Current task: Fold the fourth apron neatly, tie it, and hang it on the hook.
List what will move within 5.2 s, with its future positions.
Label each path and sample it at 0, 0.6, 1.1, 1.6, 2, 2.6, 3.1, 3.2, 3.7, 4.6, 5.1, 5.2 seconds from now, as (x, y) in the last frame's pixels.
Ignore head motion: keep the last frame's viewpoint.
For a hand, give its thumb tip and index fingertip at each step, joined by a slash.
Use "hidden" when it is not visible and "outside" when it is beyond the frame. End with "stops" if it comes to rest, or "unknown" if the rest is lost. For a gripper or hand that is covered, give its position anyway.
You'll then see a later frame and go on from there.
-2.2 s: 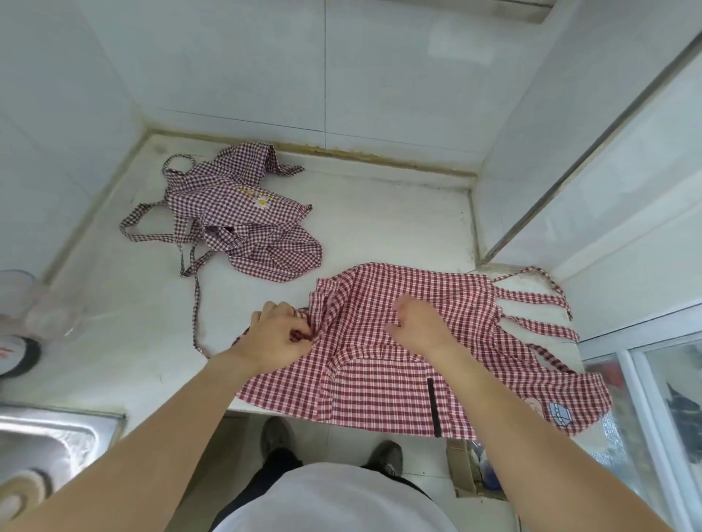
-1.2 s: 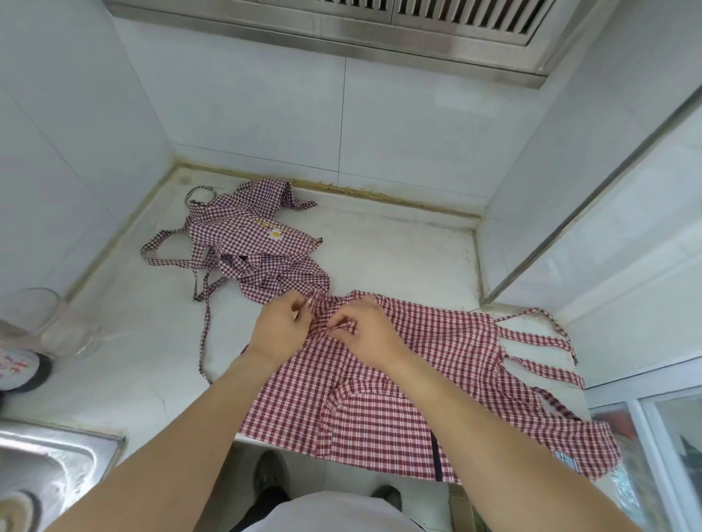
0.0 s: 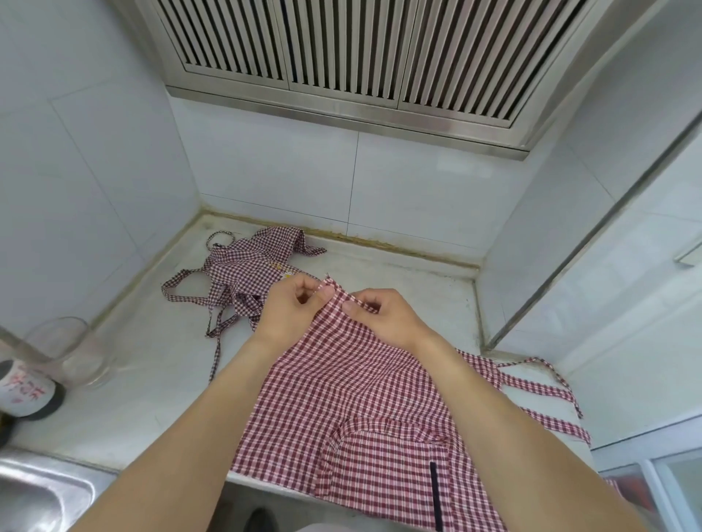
red checked apron with black zipper: (400, 417) (397, 411) (401, 406) (407, 411) (405, 408) (385, 434) (390, 452) (392, 452) (399, 446) (397, 459) (386, 467) (388, 465)
left hand: (329, 289)/(326, 294) (300, 270)/(300, 269) (280, 268)/(277, 267) (277, 299)/(267, 313) (278, 312)/(267, 301) (315, 450)/(302, 397) (376, 432)/(369, 372) (376, 432)/(370, 368) (376, 436)/(376, 369) (367, 452)/(373, 382) (369, 449)/(363, 377) (369, 448)/(363, 377)
right hand: (343, 300)/(341, 309) (386, 319)/(387, 316) (431, 341)/(435, 348) (448, 365)/(455, 379) (434, 340)/(438, 345) (421, 361)/(427, 362) (408, 381)/(417, 380) (424, 383)/(437, 386) (455, 363)/(484, 365) (469, 267)/(455, 255) (475, 399)/(474, 376) (479, 402)/(477, 378)

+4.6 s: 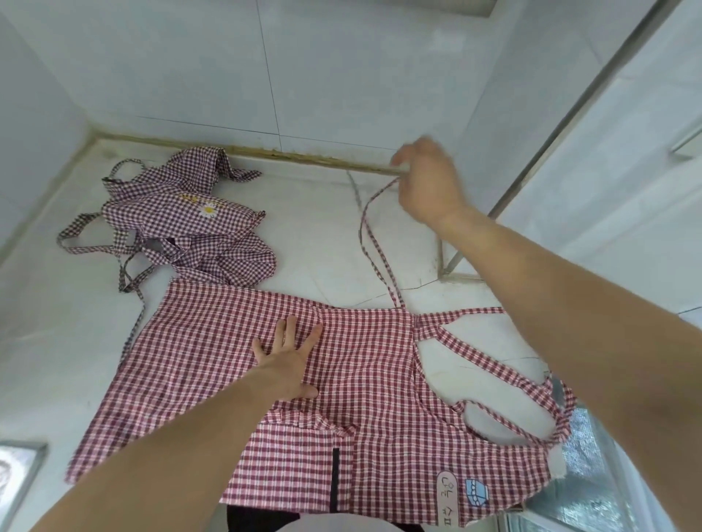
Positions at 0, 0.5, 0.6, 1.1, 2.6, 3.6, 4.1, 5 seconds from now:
red checked apron with black zipper: (335, 404) (331, 405) (333, 403) (329, 402) (327, 395) (310, 392) (304, 392) (297, 392)
left hand: (311, 394)/(315, 323) (313, 391)/(305, 318) (313, 390)/(305, 318) (380, 389)/(387, 334) (362, 383)/(380, 334) (405, 413)/(361, 354) (401, 398)/(372, 354) (416, 449)/(378, 374)
right hand: (414, 183)/(397, 168) (427, 328)/(429, 303) (432, 330)/(432, 305) (428, 332)/(438, 331) (610, 364)/(605, 343) (486, 403)/(506, 420) (507, 439)/(505, 430) (497, 428)/(513, 454)

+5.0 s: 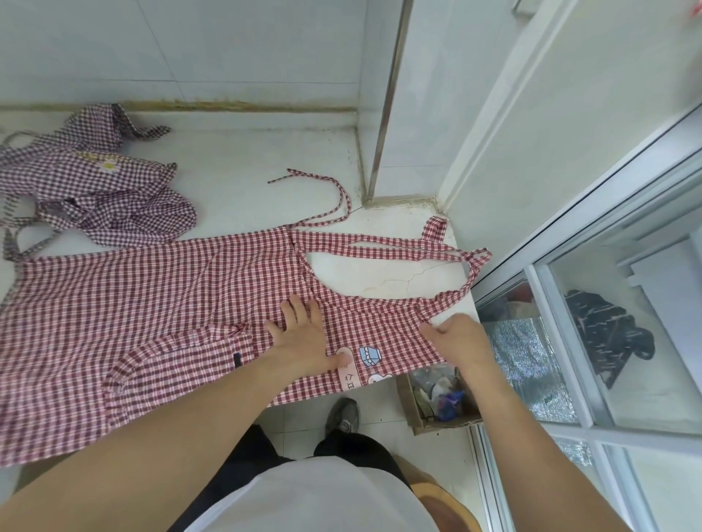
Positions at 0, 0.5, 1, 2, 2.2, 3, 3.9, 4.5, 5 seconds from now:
red checked apron with black zipper: (225, 324) (231, 327) (237, 319) (231, 318) (232, 316) (232, 314) (233, 315) (240, 318) (244, 324)
left hand: (349, 356)/(309, 299) (336, 303)/(337, 297) (359, 313)/(327, 284) (343, 324)/(303, 289) (343, 325)/(303, 289) (343, 324)/(304, 289) (342, 324)/(304, 289) (298, 278)/(270, 244) (306, 316)/(269, 255)
right hand: (422, 324)/(439, 344) (394, 314)/(398, 314) (395, 301)/(405, 300) (495, 230)/(498, 216) (477, 236)/(471, 234) (432, 233)/(440, 252) (475, 243)/(482, 244) (475, 237)/(468, 240) (496, 258)/(482, 249)

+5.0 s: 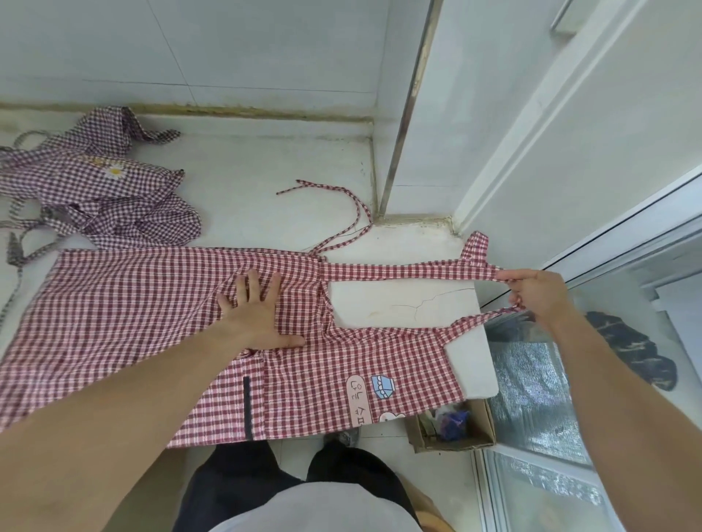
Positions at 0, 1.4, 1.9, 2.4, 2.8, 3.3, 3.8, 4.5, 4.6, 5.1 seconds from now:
red checked apron with black zipper: (241, 346) (208, 341) (219, 339) (249, 333) (232, 357) (222, 306) (235, 318) (240, 314) (237, 315) (209, 341)
left hand: (307, 340)/(272, 271) (204, 375)/(207, 374) (208, 436)/(210, 378) (155, 399)/(184, 376) (125, 396)/(127, 387) (105, 301)/(94, 307) (122, 292)/(103, 301) (109, 291)/(87, 291) (99, 297)/(78, 274) (221, 346)/(203, 301)
right hand: (513, 289)/(498, 278) (211, 440)/(228, 368) (225, 403)/(229, 372) (281, 403)/(265, 366) (255, 398)/(274, 399) (269, 289)/(288, 308) (278, 270)/(302, 287) (279, 267)/(315, 287) (281, 266)/(318, 286) (251, 297)/(299, 310)

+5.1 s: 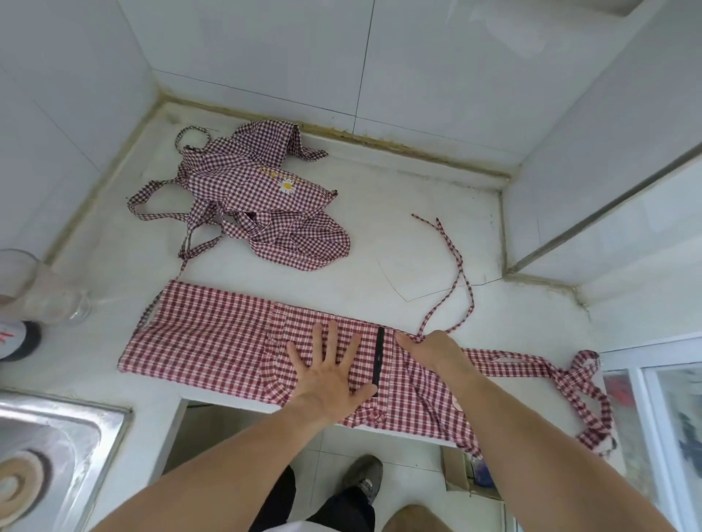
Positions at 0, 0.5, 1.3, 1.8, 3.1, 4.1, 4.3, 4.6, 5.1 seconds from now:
left hand: (376, 379)/(355, 329) (383, 379)/(359, 326) (395, 414)/(376, 338) (423, 409)/(398, 352) (407, 422)/(387, 359) (408, 418)/(388, 352) (459, 391)/(449, 343) (466, 410)/(456, 359) (463, 423)/(456, 360)
right hand: (394, 332)/(425, 350) (448, 374)/(460, 368) (534, 403)/(552, 406) (585, 437)/(580, 429) (617, 435)/(611, 420) (627, 393)/(633, 384) (509, 385)/(505, 366) (504, 384)/(514, 352) (547, 379)/(558, 360)

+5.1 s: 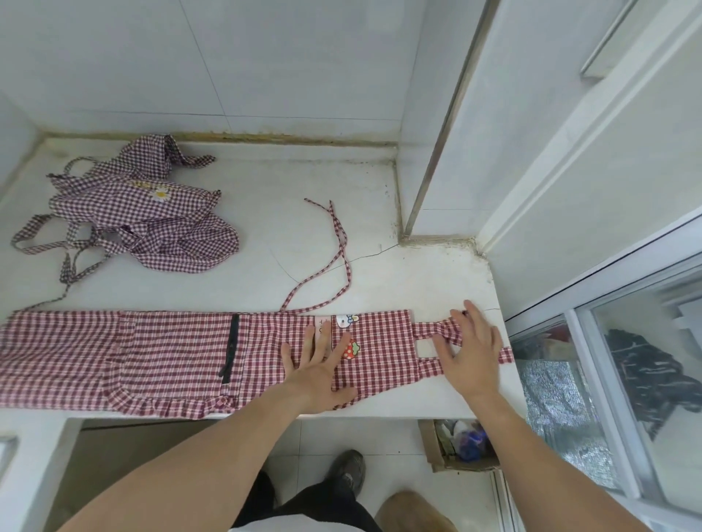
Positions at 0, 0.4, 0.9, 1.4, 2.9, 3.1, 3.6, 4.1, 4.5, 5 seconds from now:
red checked apron with black zipper: (217, 360) (216, 361) (214, 371) (268, 390) (259, 389) (247, 370) (227, 350) (215, 352) (211, 354) (194, 354)
left hand: (356, 391)/(346, 331) (256, 342)/(258, 330) (200, 425)/(173, 359) (129, 426)/(148, 402) (116, 342)/(100, 348) (92, 318)/(95, 319) (211, 355)/(205, 319) (266, 366)/(258, 316) (265, 367)/(258, 317) (257, 356)/(244, 310)
right hand: (439, 332)/(453, 312) (351, 360)/(351, 336) (248, 415)/(265, 360) (356, 452)/(341, 400) (359, 344)/(368, 361) (345, 334)/(358, 350) (312, 321)/(326, 330) (332, 350)/(328, 341) (410, 369)/(405, 370) (497, 352)/(483, 351)

